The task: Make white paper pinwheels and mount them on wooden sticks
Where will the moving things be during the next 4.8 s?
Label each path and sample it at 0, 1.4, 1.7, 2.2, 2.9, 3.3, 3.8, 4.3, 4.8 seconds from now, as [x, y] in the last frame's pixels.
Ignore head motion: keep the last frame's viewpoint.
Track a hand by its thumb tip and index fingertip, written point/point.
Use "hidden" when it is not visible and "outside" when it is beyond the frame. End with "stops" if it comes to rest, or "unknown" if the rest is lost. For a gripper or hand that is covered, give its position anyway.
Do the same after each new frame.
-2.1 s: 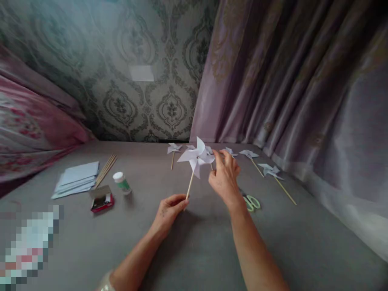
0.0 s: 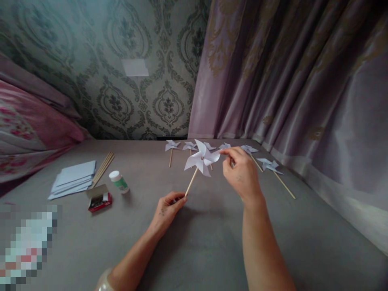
white paper pinwheel on a wooden stick: [201, 160] [177, 152] [166, 156] [175, 161] [252, 162] stops
left hand: [188, 199]/[188, 197] [186, 197]/[184, 192] [190, 200]/[186, 198] [194, 202]/[192, 205] [187, 197]/[187, 200] [187, 197]/[186, 202] [188, 198]/[186, 203] stops
right hand: [227, 161]/[216, 152] [187, 203]/[185, 203] [187, 205]/[187, 203] [194, 209]/[193, 209] [270, 199]/[266, 199] [271, 196]/[266, 197] [269, 194]/[265, 195] stops

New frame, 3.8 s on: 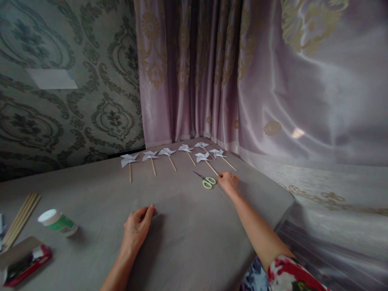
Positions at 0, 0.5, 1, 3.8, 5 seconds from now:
left hand: [155, 206]/[156, 212] [156, 207]/[157, 214] [156, 207]/[157, 214] outside outside

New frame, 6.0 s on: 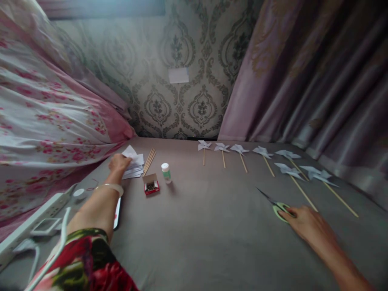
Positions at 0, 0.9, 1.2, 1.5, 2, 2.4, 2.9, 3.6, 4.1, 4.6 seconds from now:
square sheet of white paper: [130, 154] [214, 180] [226, 191] [228, 191] [225, 195] [226, 191] [226, 190] [215, 182] [208, 174] [208, 169]
scissors with light green handles: [276, 206] [276, 206] [276, 206] [276, 206] [276, 206] [276, 206] [276, 206] [276, 204] [263, 193] [232, 191]
left hand: [131, 159]/[127, 160] [215, 181]/[213, 182] [226, 192]/[228, 190] [225, 207]/[229, 195] [230, 199]/[224, 191] [226, 199]/[220, 192] [227, 200]/[221, 198] [218, 193]/[212, 192] [216, 189]/[209, 187] [216, 180]/[209, 182]
right hand: [280, 210]/[283, 215] [247, 187]/[242, 191] [238, 184]/[235, 190] [240, 189]/[239, 190] [239, 192]/[236, 192] [240, 190]/[236, 190] [252, 185]/[245, 186] [281, 213]/[286, 212] [264, 202]/[266, 204] [229, 191]/[230, 200]

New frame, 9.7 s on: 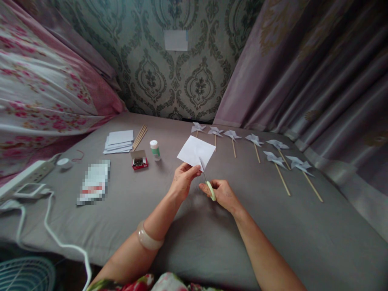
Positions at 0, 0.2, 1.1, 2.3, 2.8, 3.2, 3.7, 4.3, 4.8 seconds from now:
square sheet of white paper: [196, 152] [197, 152] [197, 152] [197, 152] [196, 152] [195, 152] [213, 168] [213, 163] [201, 153]
scissors with light green handles: [207, 182] [207, 182] [208, 182] [207, 181] [206, 184] [226, 175] [236, 169] [233, 169] [226, 171]
left hand: [202, 167]/[199, 166] [201, 167]/[198, 165] [198, 166]/[194, 166] [199, 166]/[195, 167] [196, 165]/[192, 166] [194, 164]/[189, 167] [207, 172]/[207, 171] [211, 172]/[207, 173] [206, 169]/[201, 172]
right hand: [198, 187]/[209, 194] [198, 187]/[209, 194] [198, 186]/[208, 194] [198, 187]/[207, 194] [197, 190]/[207, 197] [216, 179]/[219, 186] [225, 171]/[230, 177] [223, 169]/[226, 176] [217, 170]/[219, 180]

